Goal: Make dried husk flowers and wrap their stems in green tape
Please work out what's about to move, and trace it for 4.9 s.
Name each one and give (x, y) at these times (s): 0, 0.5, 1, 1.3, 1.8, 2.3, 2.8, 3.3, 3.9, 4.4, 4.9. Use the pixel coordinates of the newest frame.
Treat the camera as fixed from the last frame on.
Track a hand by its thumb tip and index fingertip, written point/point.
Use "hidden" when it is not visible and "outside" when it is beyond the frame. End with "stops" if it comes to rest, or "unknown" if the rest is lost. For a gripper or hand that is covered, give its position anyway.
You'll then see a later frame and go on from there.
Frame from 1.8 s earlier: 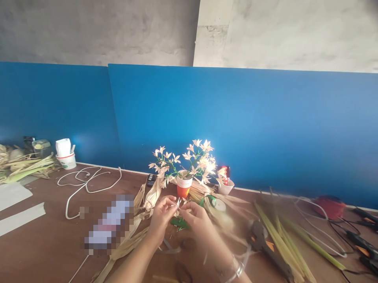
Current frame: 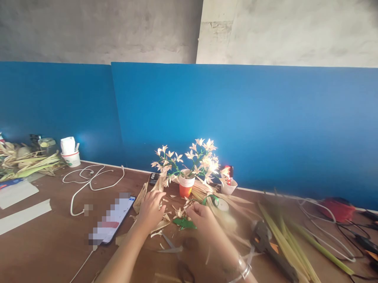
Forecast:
small dried husk flower: hidden hidden (174, 199) (176, 201) (178, 202) (178, 201) (177, 199) (180, 201) (184, 203) (178, 198) (178, 198)
left hand: (160, 205)/(168, 196) (160, 207)/(165, 211) (174, 198)/(170, 195) (175, 201)/(171, 198) (177, 200)/(173, 198) (178, 201)/(176, 198) (177, 199)/(175, 198) (180, 202)/(177, 202) (184, 203)/(179, 197) (178, 199)/(178, 197) (177, 199)/(176, 199)
right hand: (189, 210)/(190, 219) (188, 211)/(190, 219) (179, 219)/(174, 224) (178, 220)/(173, 226) (181, 217)/(175, 228) (183, 216)/(175, 226) (182, 209)/(176, 221) (182, 206)/(182, 216) (187, 212)/(187, 222) (187, 207)/(182, 219) (186, 214)/(181, 223)

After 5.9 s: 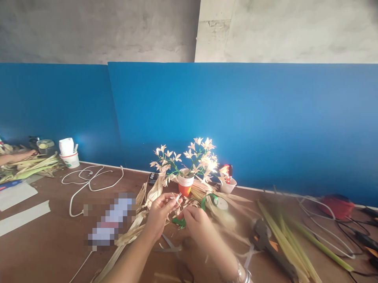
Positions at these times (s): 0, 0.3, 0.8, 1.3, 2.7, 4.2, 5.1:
left hand: (177, 199)/(176, 197) (177, 199)/(175, 198) (177, 198)/(176, 197) (177, 198)/(176, 197) (178, 198)/(176, 197) (178, 198)/(178, 192) (182, 199)/(181, 208)
right hand: (186, 214)/(182, 223) (186, 214)/(181, 223) (185, 213)/(180, 223) (182, 213)/(176, 221) (179, 211)/(176, 214) (178, 207)/(179, 214) (179, 208)/(177, 215)

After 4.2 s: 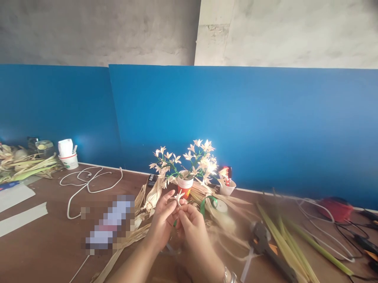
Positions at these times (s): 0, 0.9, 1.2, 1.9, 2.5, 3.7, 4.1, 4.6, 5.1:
small dried husk flower: (178, 198) (180, 198) (180, 199) (188, 185) (186, 183) (189, 184) (201, 186) (204, 192) (204, 194)
thin wire flower stem: (178, 208) (179, 208) (179, 210) (186, 202) (187, 196) (191, 193) (198, 197) (197, 200) (197, 201)
left hand: (177, 201)/(177, 195) (181, 202)/(180, 210) (182, 203)/(180, 208) (188, 187)/(189, 192) (188, 187)/(192, 191) (193, 195)/(194, 198) (200, 197)/(199, 206) (198, 197)/(198, 197) (201, 199)/(201, 201)
right hand: (177, 210)/(178, 217) (178, 210)/(176, 217) (176, 212)/(176, 219) (184, 204)/(185, 213) (188, 203)/(189, 213) (188, 199)/(187, 209) (201, 192)/(198, 203) (198, 195)/(197, 201) (198, 197)/(198, 202)

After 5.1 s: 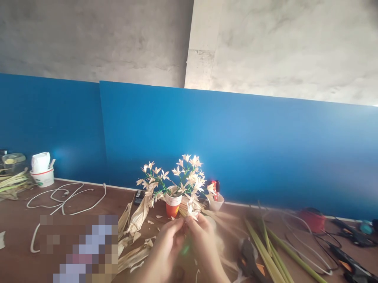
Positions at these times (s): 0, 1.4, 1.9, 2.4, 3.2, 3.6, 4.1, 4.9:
left hand: (188, 219)/(188, 221) (185, 223)/(183, 223) (186, 223)/(184, 224) (189, 221)/(187, 227) (186, 222)/(184, 228) (185, 220)/(184, 228) (183, 219)/(182, 221) (191, 220)/(185, 218)
right hand: (185, 216)/(186, 221) (183, 219)/(182, 226) (185, 217)/(183, 222) (191, 213)/(190, 225) (187, 217)/(190, 227) (187, 216)/(189, 229) (187, 219)/(196, 200) (190, 217)/(188, 215)

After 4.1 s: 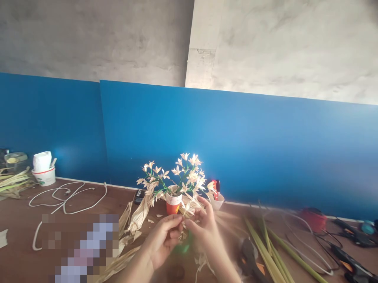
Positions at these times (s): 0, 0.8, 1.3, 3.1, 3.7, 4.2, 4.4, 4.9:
thin wire flower stem: (182, 218) (185, 221) (185, 222) (193, 219) (189, 221) stops
black hot glue gun: (253, 260) (253, 260) (253, 260) (251, 264) (211, 240) (209, 236) stops
left hand: (183, 218)/(182, 220) (191, 219)/(186, 217) (188, 220)/(189, 221) (192, 222)/(194, 223) (187, 225)/(187, 225) (187, 227)/(187, 226) stops
right hand: (187, 218)/(197, 199) (190, 216)/(188, 214) (185, 215)/(182, 224) (253, 271)/(252, 268) (206, 246)/(210, 257) (204, 239)/(210, 253) stops

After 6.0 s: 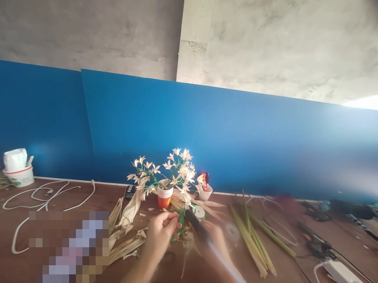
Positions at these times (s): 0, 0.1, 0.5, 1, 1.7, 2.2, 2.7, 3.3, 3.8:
thin wire flower stem: (180, 212) (180, 212) (172, 210) hidden hidden (180, 213) stops
black hot glue gun: (197, 224) (197, 223) (194, 224) (198, 206) (196, 207) (203, 212) (205, 219) (202, 222) hidden
left hand: (179, 218)/(179, 218) (179, 217)/(180, 218) (173, 209)/(171, 213) (189, 229)/(184, 232) (189, 224)/(187, 233) (175, 211)/(180, 217) (174, 221)/(175, 225) stops
right hand: (194, 229)/(198, 241) (194, 228)/(198, 241) (194, 232)/(196, 239) (204, 220)/(201, 209) (201, 222)/(196, 207) (200, 222)/(197, 207) (203, 233)/(199, 230) (201, 237)/(197, 232) unknown

